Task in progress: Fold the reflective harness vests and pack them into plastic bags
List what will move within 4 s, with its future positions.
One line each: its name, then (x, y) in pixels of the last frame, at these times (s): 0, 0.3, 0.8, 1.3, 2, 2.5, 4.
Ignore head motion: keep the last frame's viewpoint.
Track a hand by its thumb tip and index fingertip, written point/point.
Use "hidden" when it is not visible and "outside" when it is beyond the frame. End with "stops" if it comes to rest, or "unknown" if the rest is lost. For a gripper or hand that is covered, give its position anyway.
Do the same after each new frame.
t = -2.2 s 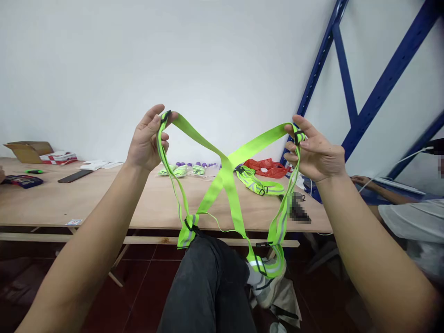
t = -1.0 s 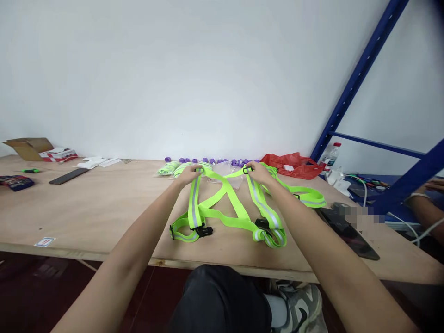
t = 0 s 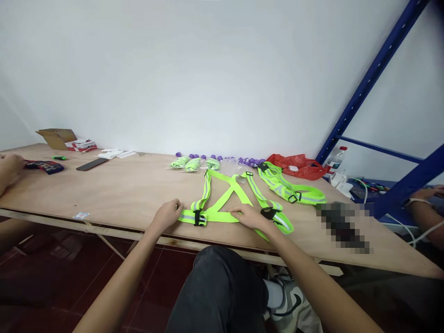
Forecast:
left hand: (183, 204)/(181, 211) (184, 203)/(183, 203) (178, 220)/(180, 210) (177, 218)/(180, 208) (181, 216)/(183, 208) (184, 223)/(188, 214) (280, 270)/(283, 243)
right hand: (233, 213)/(225, 213) (232, 218)/(226, 214) (197, 224)/(192, 213) (213, 205)/(212, 198) (224, 227)/(220, 218) (230, 228)/(226, 218) (296, 201)/(299, 199)

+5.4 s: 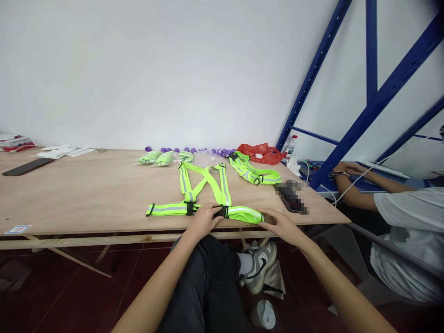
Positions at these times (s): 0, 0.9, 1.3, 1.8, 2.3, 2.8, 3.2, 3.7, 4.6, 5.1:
left hand: (223, 217)/(224, 208) (224, 220)/(225, 209) (186, 219)/(183, 213) (193, 216)/(193, 208) (198, 205)/(197, 199) (199, 207)/(198, 202) (196, 202)/(196, 201) (200, 210)/(198, 203) (200, 211)/(199, 205) (204, 212)/(202, 204)
right hand: (258, 222)/(253, 210) (261, 219)/(257, 209) (230, 216)/(228, 199) (226, 215)/(224, 201) (228, 204)/(227, 192) (223, 203)/(220, 197) (221, 205)/(219, 198) (220, 207)/(218, 200) (219, 209)/(217, 202) (218, 210)/(216, 203)

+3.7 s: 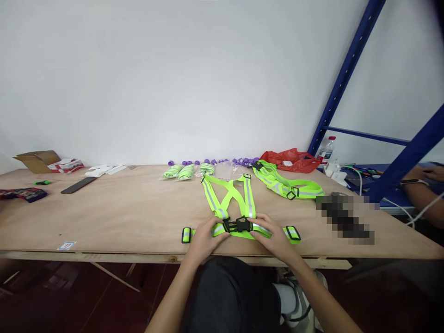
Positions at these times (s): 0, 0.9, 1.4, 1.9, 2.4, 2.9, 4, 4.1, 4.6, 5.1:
left hand: (228, 232)/(225, 224) (229, 234)/(226, 226) (233, 235)/(230, 225) (233, 235)/(232, 223) (196, 244)/(194, 224) (194, 239)/(194, 227) (190, 242)/(194, 230) (190, 242)/(194, 229) (187, 243)/(192, 228) (183, 242)/(190, 229)
right hand: (251, 230)/(247, 220) (250, 232)/(246, 222) (249, 233)/(245, 223) (247, 233)/(244, 222) (297, 239)/(292, 219) (291, 242)/(284, 228) (301, 248)/(293, 234) (302, 248)/(292, 234) (306, 249)/(295, 231) (306, 253)/(293, 237)

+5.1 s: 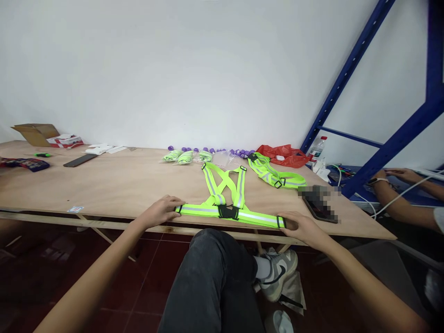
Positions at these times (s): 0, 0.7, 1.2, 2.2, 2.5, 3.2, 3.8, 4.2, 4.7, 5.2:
left hand: (181, 213)/(187, 204) (194, 222)/(198, 202) (239, 237)/(241, 214) stops
right hand: (282, 227)/(274, 216) (274, 223)/(271, 206) (240, 239)/(236, 217) (231, 200)/(234, 192) (230, 189)/(238, 181) (235, 178)/(240, 172) (236, 175)/(239, 173) (223, 184)/(224, 176) (213, 199)/(210, 194) (211, 194)/(208, 187)

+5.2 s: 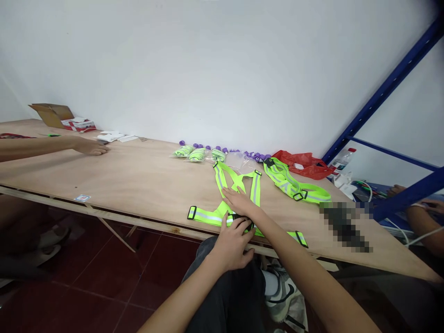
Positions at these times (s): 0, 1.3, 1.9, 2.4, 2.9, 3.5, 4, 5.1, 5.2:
left hand: (256, 251)/(258, 230) (258, 245)/(262, 230) (258, 244)/(264, 227) (256, 243)/(260, 228) (254, 240)/(262, 227) (254, 242)/(262, 230) (258, 233)/(262, 220) (228, 174)/(224, 169) (229, 176)/(224, 167)
right hand: (223, 198)/(220, 190) (212, 176)/(216, 170) (212, 174)/(216, 171) (213, 172)/(214, 161) (213, 171)/(214, 169) (207, 163)/(205, 161) (239, 159)/(238, 159) (236, 190)/(237, 181) (235, 190)/(237, 181)

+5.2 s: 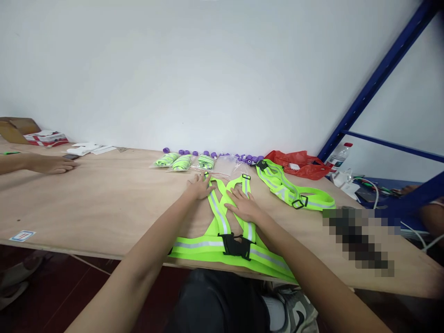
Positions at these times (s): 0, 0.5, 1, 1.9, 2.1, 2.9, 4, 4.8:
left hand: (217, 186)/(212, 175) (171, 227)/(176, 209) (178, 257)/(179, 238) (184, 245)/(187, 228) (178, 237)/(182, 219) (196, 229)/(197, 222) (205, 232)/(208, 224) (250, 252)/(252, 248)
right hand: (225, 203)/(227, 190) (285, 228)/(279, 212) (319, 272)/(316, 260) (306, 270)/(301, 272) (307, 272)/(302, 279) (307, 275)/(300, 274) (301, 278)/(294, 261) (303, 279)/(294, 268)

